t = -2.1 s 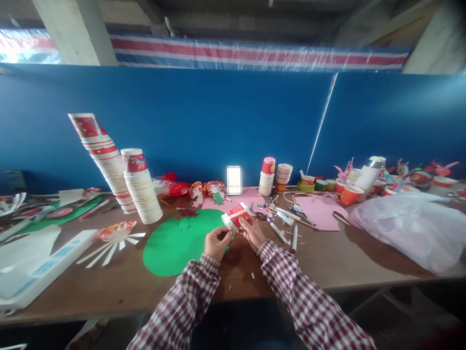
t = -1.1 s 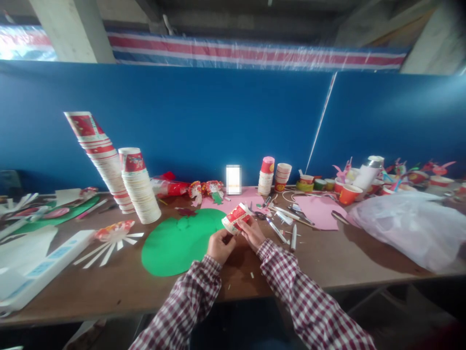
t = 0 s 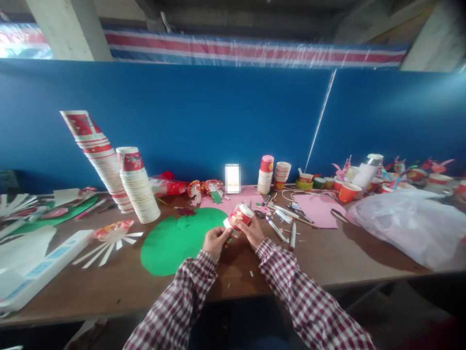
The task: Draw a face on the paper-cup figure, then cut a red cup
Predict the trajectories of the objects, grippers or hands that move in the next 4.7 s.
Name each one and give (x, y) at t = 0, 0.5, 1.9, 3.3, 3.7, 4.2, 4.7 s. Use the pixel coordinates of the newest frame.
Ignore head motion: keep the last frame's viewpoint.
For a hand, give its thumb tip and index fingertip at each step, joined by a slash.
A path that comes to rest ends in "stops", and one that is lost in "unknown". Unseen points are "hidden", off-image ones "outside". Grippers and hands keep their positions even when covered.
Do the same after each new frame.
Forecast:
left hand: (232, 227)/(229, 236) (234, 228)/(231, 236) (230, 226)/(227, 233) (242, 235)/(238, 239) (241, 235)/(239, 236) (233, 228)/(229, 234) (225, 220)/(223, 232)

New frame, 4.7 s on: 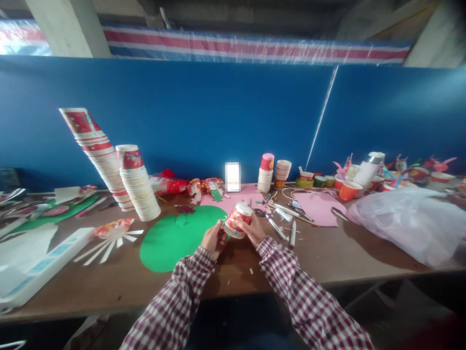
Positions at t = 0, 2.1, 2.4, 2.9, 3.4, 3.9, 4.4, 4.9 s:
left hand: (225, 219)/(223, 230) (230, 222)/(228, 233) (231, 223)/(229, 232) (229, 222)/(226, 231) (234, 226)/(234, 232) (236, 230)/(237, 234) (236, 227)/(233, 234) (230, 225)/(230, 229)

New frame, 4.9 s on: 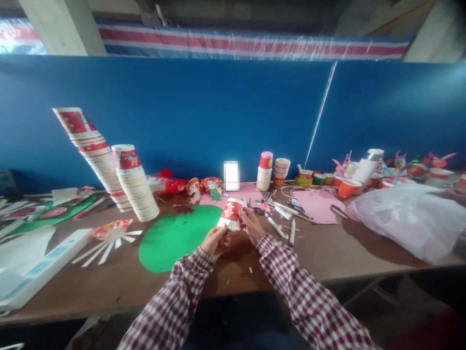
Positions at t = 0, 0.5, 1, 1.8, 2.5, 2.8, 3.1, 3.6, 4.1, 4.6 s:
right hand: (238, 212)/(236, 210) (235, 218)/(234, 211) (233, 219)/(232, 212) (235, 216)/(234, 211) (241, 210)/(241, 208) (270, 216)/(268, 220) (271, 227)/(271, 224) (235, 212)/(238, 206) (239, 211)/(241, 204) (260, 222)/(259, 217)

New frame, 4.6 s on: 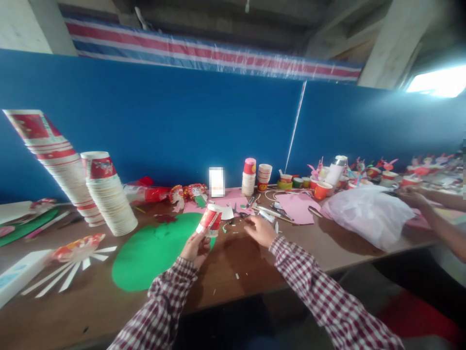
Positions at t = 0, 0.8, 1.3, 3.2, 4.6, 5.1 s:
red and white paper cup: (210, 221) (206, 220) (206, 220) (205, 221) (191, 207) (202, 209)
black-handled scissors: (243, 215) (239, 207) (238, 195) (226, 222) (218, 242) (218, 240)
left hand: (208, 229)/(207, 228) (202, 227)/(200, 227) (201, 226)/(201, 226) (199, 227)/(199, 225) (191, 219)/(192, 218) (200, 223)/(200, 221)
right hand: (245, 227)/(245, 222) (235, 207)/(237, 203) (251, 197)/(248, 193) (223, 226)/(227, 219) (210, 249)/(214, 240) (211, 247)/(214, 240)

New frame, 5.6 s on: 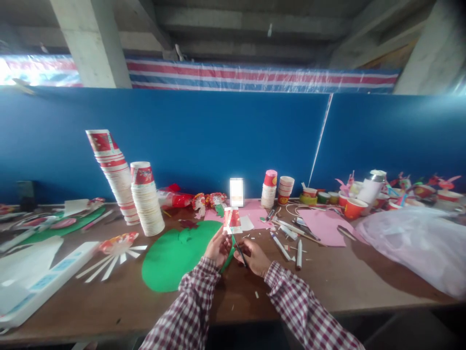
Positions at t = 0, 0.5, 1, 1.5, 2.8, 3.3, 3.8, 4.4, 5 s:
red and white paper cup: (232, 221) (234, 224) (235, 226) (233, 226) (223, 225) stops
left hand: (227, 232)/(224, 226) (228, 233)/(226, 226) (227, 231)/(228, 227) (226, 229)/(231, 228) (223, 228)/(222, 228) (219, 227)/(223, 227) stops

